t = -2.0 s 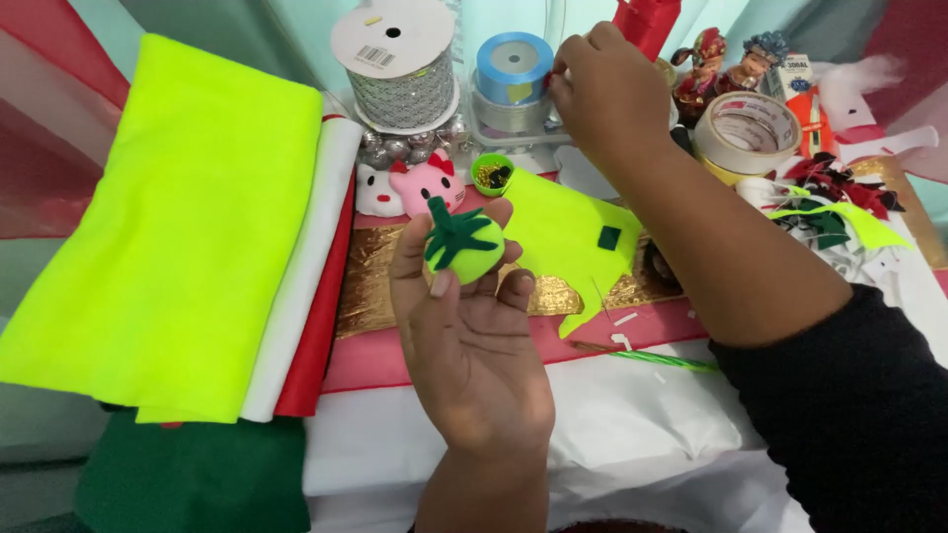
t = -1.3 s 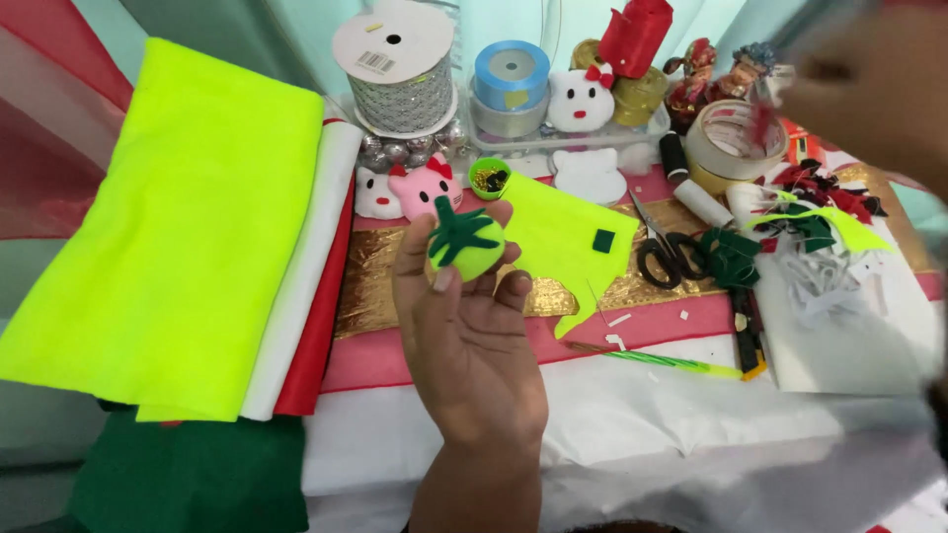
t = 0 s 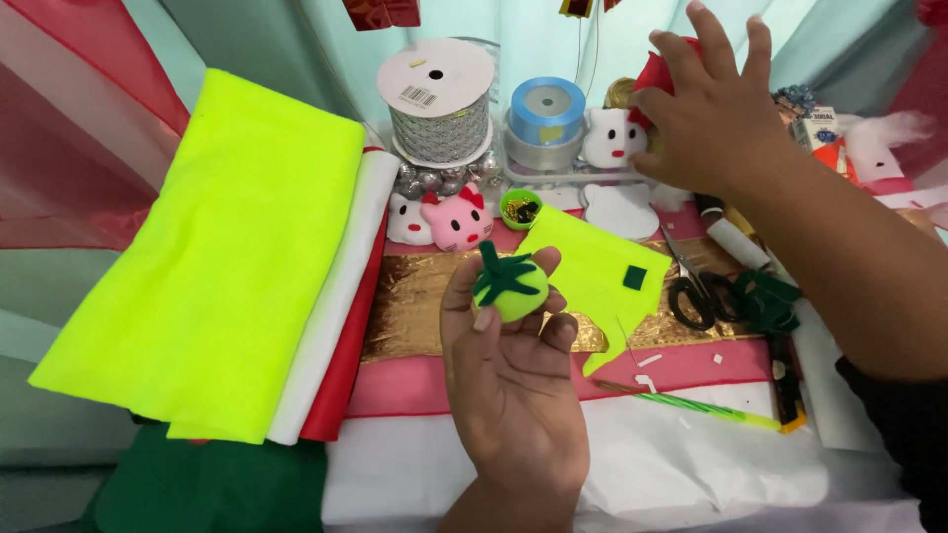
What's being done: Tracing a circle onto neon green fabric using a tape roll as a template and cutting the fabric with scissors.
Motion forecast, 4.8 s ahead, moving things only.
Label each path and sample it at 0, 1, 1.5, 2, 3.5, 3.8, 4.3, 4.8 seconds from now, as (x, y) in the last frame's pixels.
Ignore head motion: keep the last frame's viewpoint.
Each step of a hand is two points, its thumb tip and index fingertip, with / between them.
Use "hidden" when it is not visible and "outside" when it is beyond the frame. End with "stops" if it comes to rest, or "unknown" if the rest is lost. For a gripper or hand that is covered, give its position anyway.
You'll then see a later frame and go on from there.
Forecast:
neon green felt fruit with dark green stem: (510, 284) (507, 259) (525, 266) (528, 260) (523, 161) (524, 159) (690, 110) (674, 154)
left hand: (487, 312)/(479, 264) (493, 288)/(486, 257) (513, 287)/(500, 258) (510, 286)/(499, 252) (496, 308)/(466, 252) (495, 306)/(472, 260) (497, 305)/(469, 256) (512, 303)/(488, 257)
right hand: (634, 154)/(638, 86) (546, 288)/(521, 232) (526, 249)/(523, 237) (564, 248)/(555, 215) (531, 173)/(539, 167) (536, 169)/(545, 159) (701, 119)/(717, 138) (694, 161)/(696, 156)

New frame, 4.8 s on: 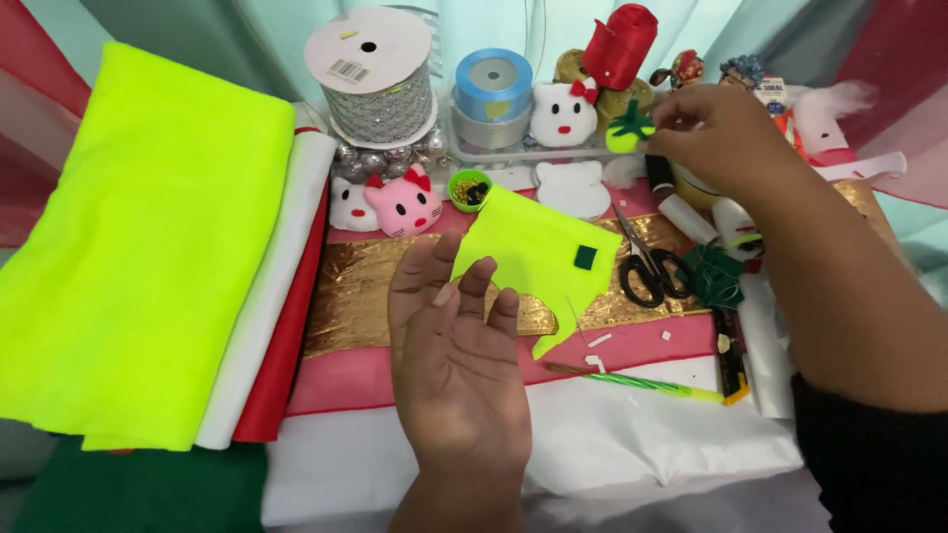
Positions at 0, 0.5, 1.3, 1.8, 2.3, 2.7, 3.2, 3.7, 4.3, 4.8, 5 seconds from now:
neon green felt piece with scalloped cuts: (541, 250) (541, 250) (541, 250) (541, 250) (541, 250) (541, 250) (538, 256) (593, 205) (581, 348) stops
small dark green felt square: (585, 256) (585, 256) (585, 256) (585, 256) (585, 256) (585, 256) (585, 256) (660, 208) (615, 323) (630, 311) (630, 311)
left hand: (449, 296)/(427, 247) (460, 294)/(437, 249) (465, 295)/(445, 252) (459, 298)/(439, 252) (425, 309)/(398, 282) (394, 350)/(361, 337) (670, 419)/(668, 434) (652, 402)/(686, 391) (530, 318)/(524, 315) (517, 330)/(518, 312) (506, 346)/(513, 300)
right hand: (647, 139)/(650, 133) (647, 137)/(646, 127) (639, 133)/(648, 121) (653, 124)/(648, 115) (628, 131)/(648, 103) (629, 133)/(651, 112) (562, 220)/(569, 209) (634, 170)/(620, 180) (579, 321)/(552, 306) (598, 240)/(590, 233) (605, 192)/(590, 180)

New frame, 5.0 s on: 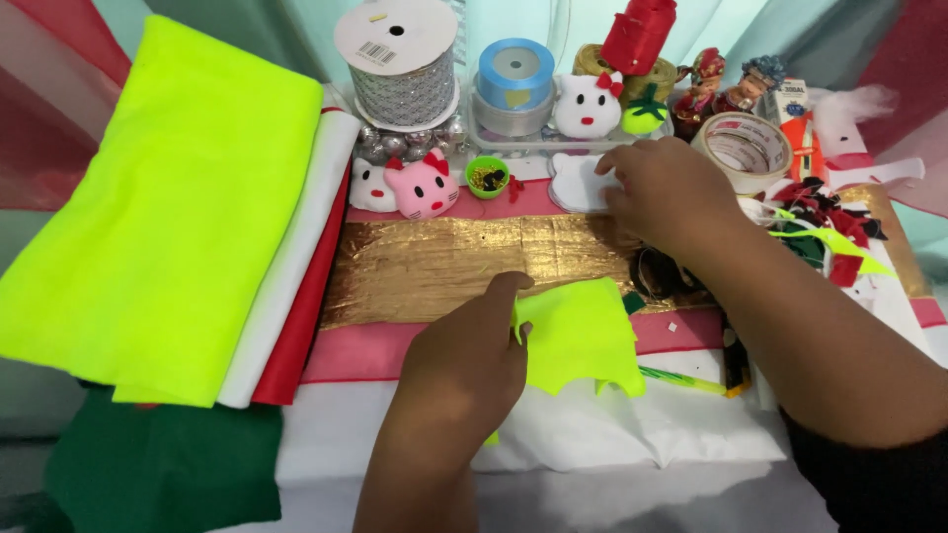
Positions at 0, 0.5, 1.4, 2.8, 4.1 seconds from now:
neon green felt piece with scalloped cuts: (578, 339) (573, 332) (592, 341) (600, 344) (617, 335)
white cat-head felt cutout: (581, 182) (576, 184) (613, 164) (744, 133) (739, 140)
left hand: (512, 329)/(520, 287) (506, 342)/(526, 283) (529, 332)/(526, 281) (542, 325)/(518, 278) (548, 325)/(523, 280)
right hand: (616, 186)/(602, 174) (586, 181)/(620, 190) (627, 155)/(638, 140) (778, 136)/(778, 130) (745, 131)/(752, 117)

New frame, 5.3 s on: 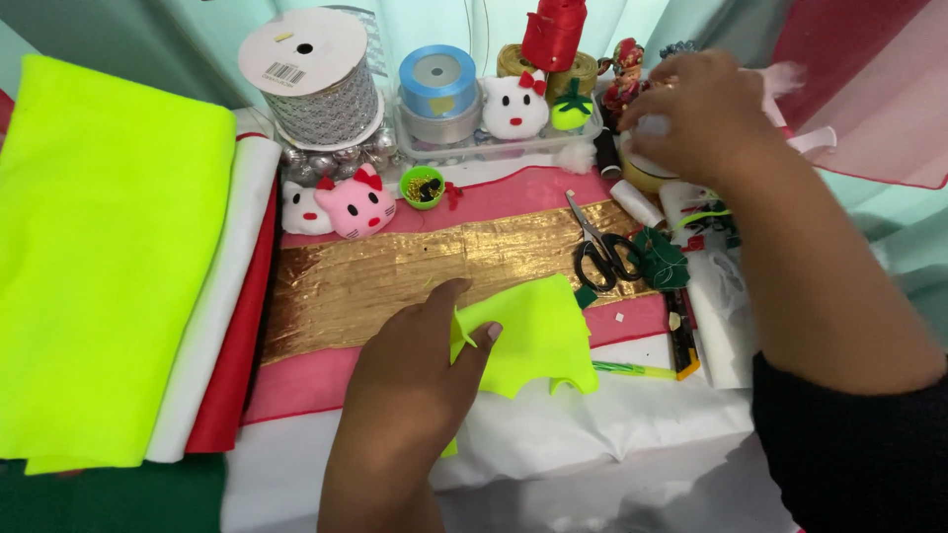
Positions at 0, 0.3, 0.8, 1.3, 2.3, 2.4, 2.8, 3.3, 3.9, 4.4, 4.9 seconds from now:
small white cotton ball: (575, 155) (575, 155) (573, 157) (803, 55) hidden hidden hidden hidden hidden hidden hidden
white felt strip: (809, 142) (809, 142) (809, 142) (809, 142) (855, 94) (819, 136) hidden hidden hidden hidden hidden
bunch of multicolored felt scraps: (708, 225) (708, 225) (708, 225) (708, 225) (708, 225) (708, 225) (708, 225) (763, 226) (790, 225) (776, 247) (792, 236)
folded white felt sheet: (726, 333) (726, 333) (726, 333) (726, 333) (726, 333) (726, 333) (726, 333) (726, 333) (726, 333) (726, 333) (746, 309)
black and yellow utility knife: (680, 326) (680, 326) (680, 326) (680, 326) (680, 326) (680, 326) (680, 326) (680, 326) (680, 326) (680, 326) (707, 324)
right hand: (627, 132)/(621, 119) (591, 171)/(611, 134) (567, 165)/(589, 159) (806, 56)/(822, 60) (903, 71)/(905, 65) (857, 108)/(848, 107) (719, 203)/(712, 176) (766, 240)/(746, 197) (790, 241)/(772, 206) (773, 264)/(746, 228) (737, 345)/(740, 255)

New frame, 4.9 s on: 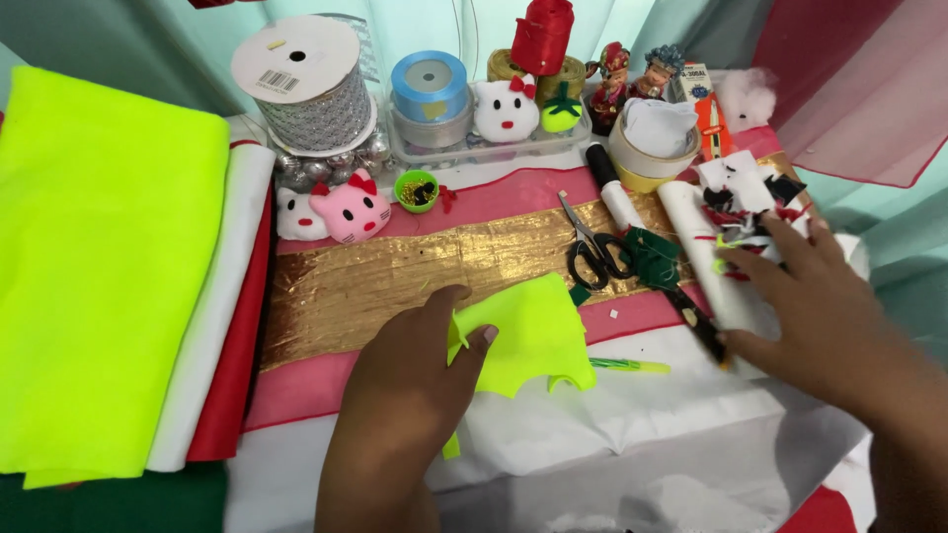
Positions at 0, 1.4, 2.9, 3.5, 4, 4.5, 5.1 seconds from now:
folded white felt sheet: (733, 303) (788, 332) stops
bunch of dark green felt scraps: (652, 258) (652, 258) (652, 258) (652, 258) (658, 251) (806, 227) (793, 220)
left hand: (487, 331)/(462, 295) (488, 331)/(462, 296) (489, 332)/(465, 300) (485, 328)/(461, 294) (488, 331)/(463, 294) (486, 333)/(466, 296) (446, 357)/(472, 327)
right hand: (726, 339)/(726, 251) (772, 144)/(778, 117) (882, 100)/(881, 95) (791, 217)/(783, 177) (695, 236)/(675, 235) (856, 249)/(811, 227) (664, 247)/(669, 233)

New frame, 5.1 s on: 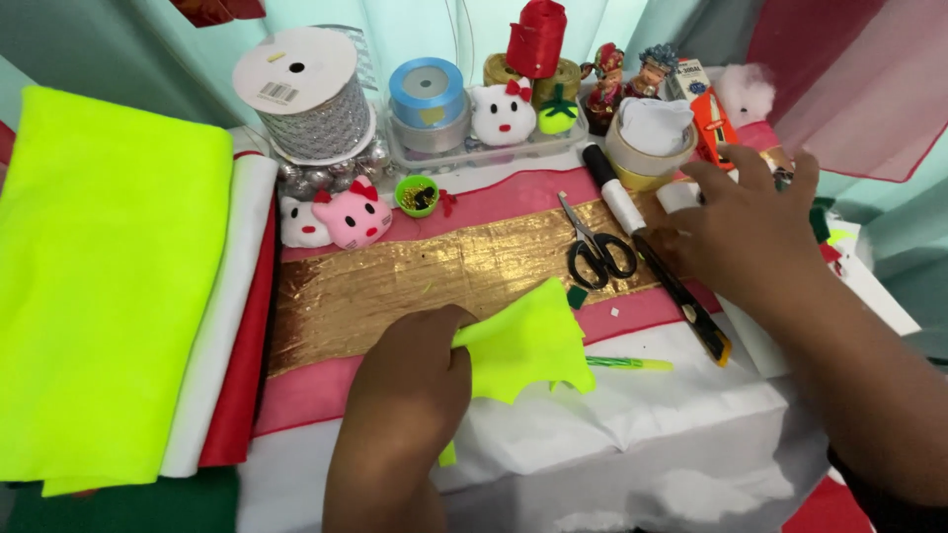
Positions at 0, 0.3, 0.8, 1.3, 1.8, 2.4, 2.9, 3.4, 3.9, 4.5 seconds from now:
small dark green felt square: (576, 296) (576, 296) (576, 296) (576, 296) (576, 296) (590, 304) (602, 311) hidden hidden hidden
left hand: (448, 360)/(474, 329) (447, 363)/(471, 340) (449, 361)/(469, 339) (448, 360)/(468, 341) (449, 358)/(466, 344) (447, 357)/(465, 339) (447, 358)/(466, 342) (448, 358)/(464, 344) (446, 361)/(469, 337) (446, 361)/(453, 361)
right hand: (663, 245)/(668, 231) (671, 233)/(648, 240) (651, 254)/(645, 246) (648, 245)/(637, 259) (606, 314)/(599, 307) (578, 301)/(574, 294) (600, 312)/(591, 301) (756, 192)/(762, 192) (811, 210)/(786, 202) (576, 191)/(576, 203)

